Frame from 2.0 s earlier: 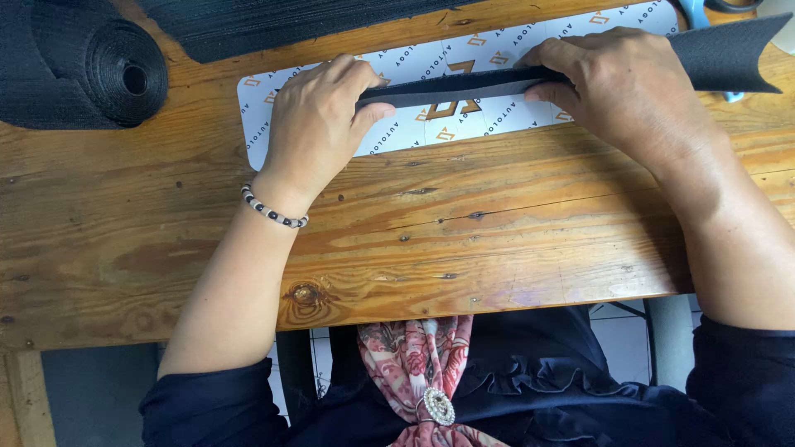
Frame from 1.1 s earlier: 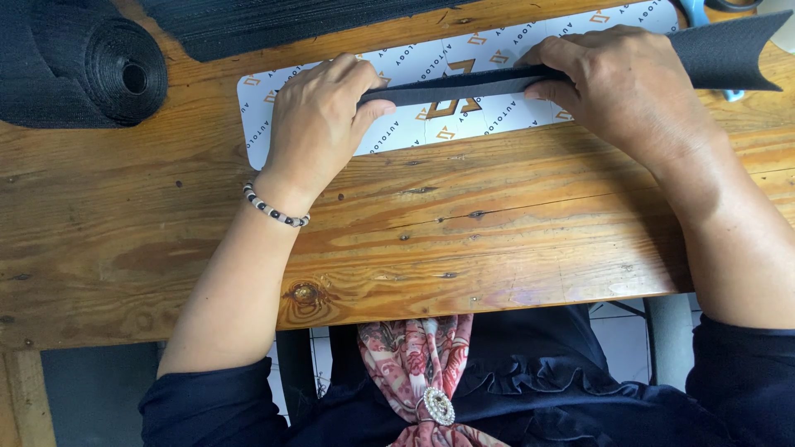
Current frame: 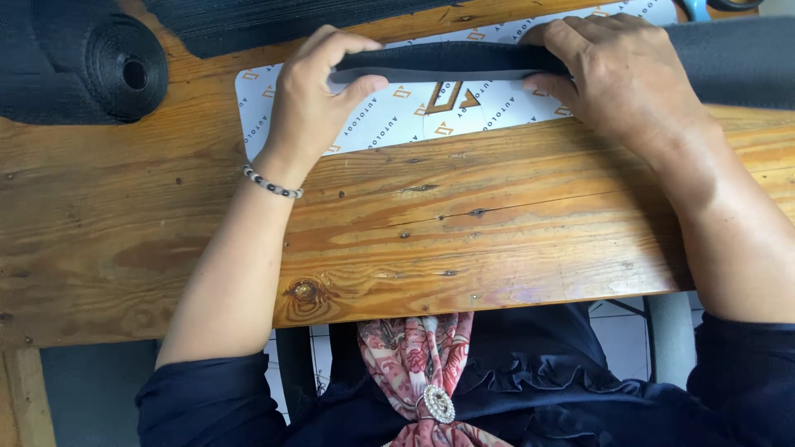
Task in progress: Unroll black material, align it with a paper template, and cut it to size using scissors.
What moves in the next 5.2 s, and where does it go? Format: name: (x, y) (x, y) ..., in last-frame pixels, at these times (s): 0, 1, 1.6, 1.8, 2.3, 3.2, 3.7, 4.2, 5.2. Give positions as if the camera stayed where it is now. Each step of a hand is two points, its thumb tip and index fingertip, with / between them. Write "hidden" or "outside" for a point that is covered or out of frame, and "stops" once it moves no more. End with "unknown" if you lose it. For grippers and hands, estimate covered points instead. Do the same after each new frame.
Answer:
black fabric strip: (565, 60) (566, 60) (563, 65) (540, 77) (522, 107) (497, 81) (467, 102) (446, 92) (421, 79)
left hand: (386, 79)/(375, 52) (384, 73)/(367, 70) (380, 91)/(367, 37) (369, 104)/(367, 27) (407, 135)/(405, 83) (369, 111)/(374, 61) (412, 129)/(405, 92) (394, 127)/(389, 76) (384, 112)/(376, 68)
right hand: (528, 86)/(537, 35) (527, 86)/(534, 37) (521, 96)/(535, 37) (512, 115)/(522, 43) (484, 131)/(478, 74) (498, 99)/(522, 53) (476, 119)/(484, 81) (492, 97)/(510, 67) (572, 92)/(584, 38)

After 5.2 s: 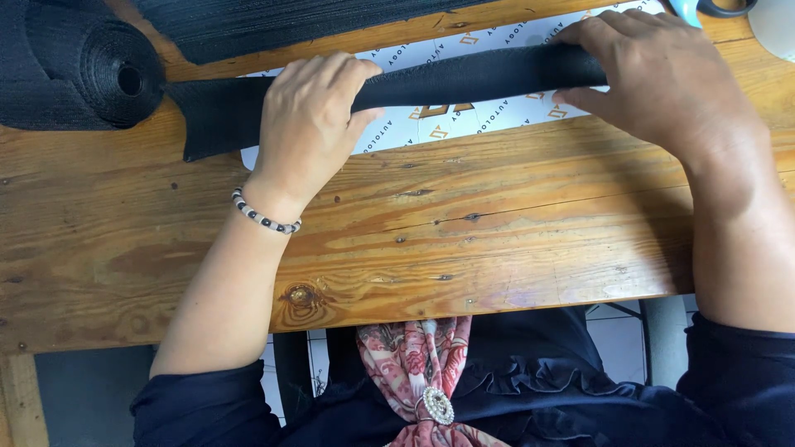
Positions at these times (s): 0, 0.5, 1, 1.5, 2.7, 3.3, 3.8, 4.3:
black fabric strip: (416, 84) (420, 87) (421, 88) (422, 87) (432, 82) (445, 95) (453, 96) (464, 82)
left hand: (380, 117)/(371, 74) (382, 111)/(371, 85) (383, 109)/(371, 89) (383, 108)/(371, 88) (389, 122)/(382, 56) (409, 133)/(402, 73) (403, 126)/(390, 94) (392, 126)/(375, 70)
right hand: (565, 98)/(577, 44) (563, 74)/(569, 49) (564, 74)/(568, 50) (565, 74)/(568, 48) (569, 120)/(595, 29) (532, 114)/(537, 65) (543, 104)/(544, 67) (556, 96)/(559, 53)

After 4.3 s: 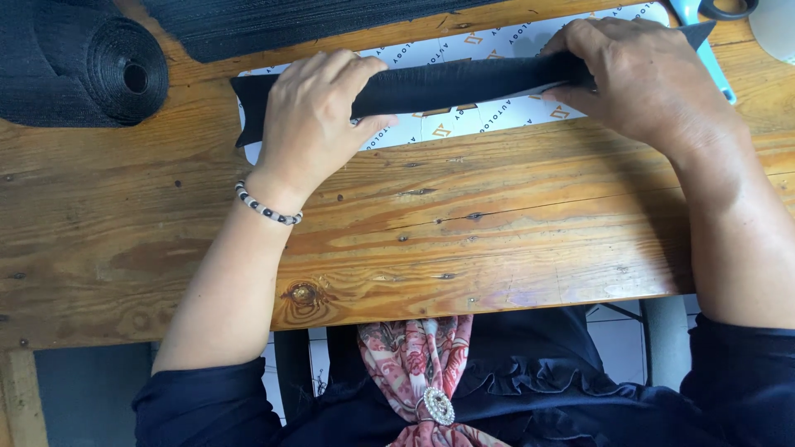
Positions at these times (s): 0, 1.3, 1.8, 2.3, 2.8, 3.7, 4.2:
left hand: (394, 125)/(377, 69) (403, 122)/(385, 93) (403, 122)/(386, 91) (405, 127)/(393, 71) (400, 137)/(414, 52) (405, 129)/(402, 81) (403, 129)/(399, 81)
right hand: (556, 97)/(560, 54) (527, 106)/(527, 68) (529, 105)/(528, 66) (527, 106)/(525, 53) (525, 142)/(505, 29) (526, 104)/(535, 64) (525, 105)/(534, 65)

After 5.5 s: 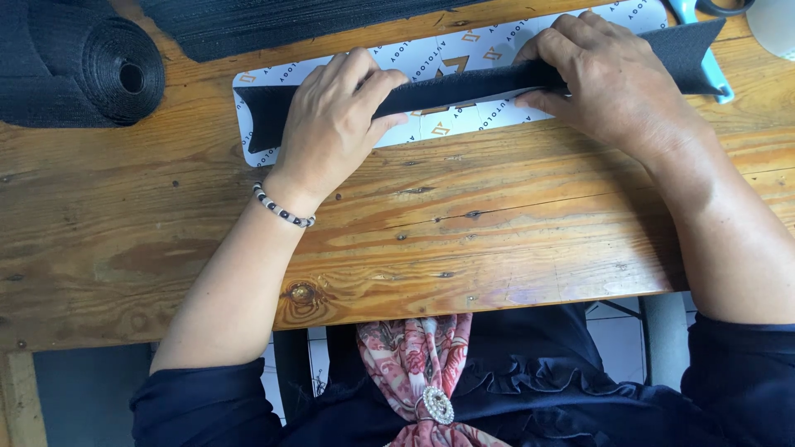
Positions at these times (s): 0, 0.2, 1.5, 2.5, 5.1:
black fabric strip: (475, 86) (478, 83) (453, 76) (447, 80) (447, 80)
left hand: (402, 124)/(397, 82) (401, 128)/(395, 69) (350, 147)/(343, 38) (331, 164)/(325, 41) (364, 157)/(372, 85)
right hand: (522, 104)/(533, 65) (527, 101)/(537, 59) (517, 146)/(505, 17) (655, 5)/outside (587, 269)/(586, 187)

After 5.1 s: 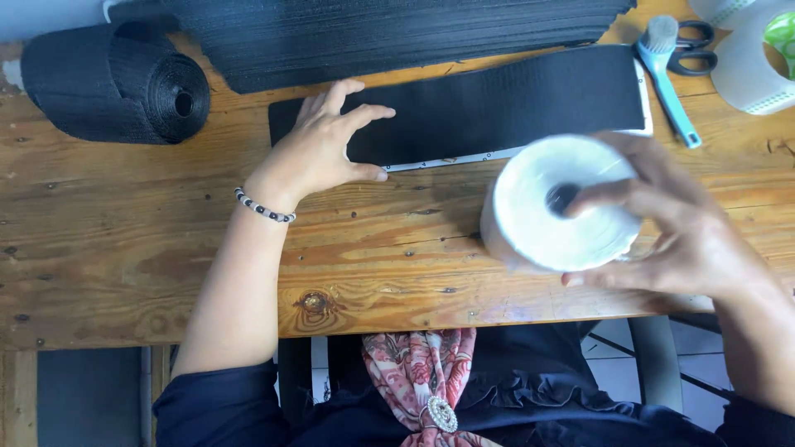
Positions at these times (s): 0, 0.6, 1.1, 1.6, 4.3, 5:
wide white plastic film roll: (556, 206) (561, 221) stops
clear tape roll with green core: hidden hidden hidden (367, 49) (398, 243) (398, 243)
narrower white plastic film roll: hidden hidden hidden hidden (124, 35) (178, 148)
left hand: (380, 179)/(391, 116) (381, 177)/(393, 115) (384, 177)/(393, 116) (383, 173)/(389, 109) (107, 16)/outside (218, 167)/(26, 154)
right hand: (581, 283)/(579, 208) (617, 61)/outside unknown

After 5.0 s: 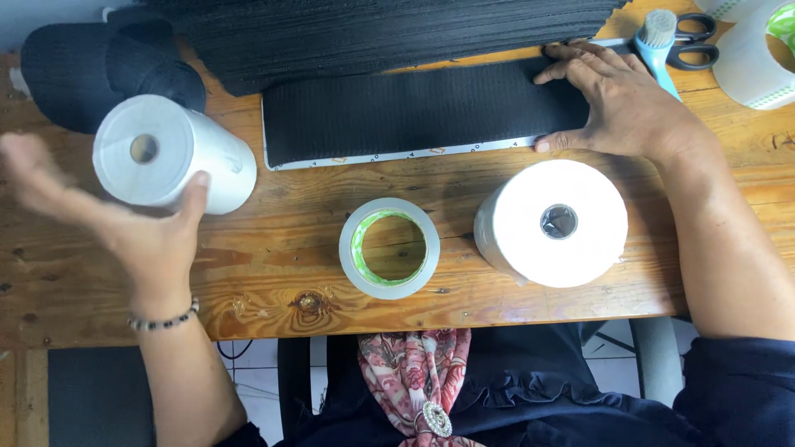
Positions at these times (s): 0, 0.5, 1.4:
left hand: (210, 173)/(19, 163) (379, 154)/(373, 72) (346, 157)/(330, 121)
right hand: (543, 152)/(540, 84) (549, 145)/(542, 82) (563, 130)/(558, 100)

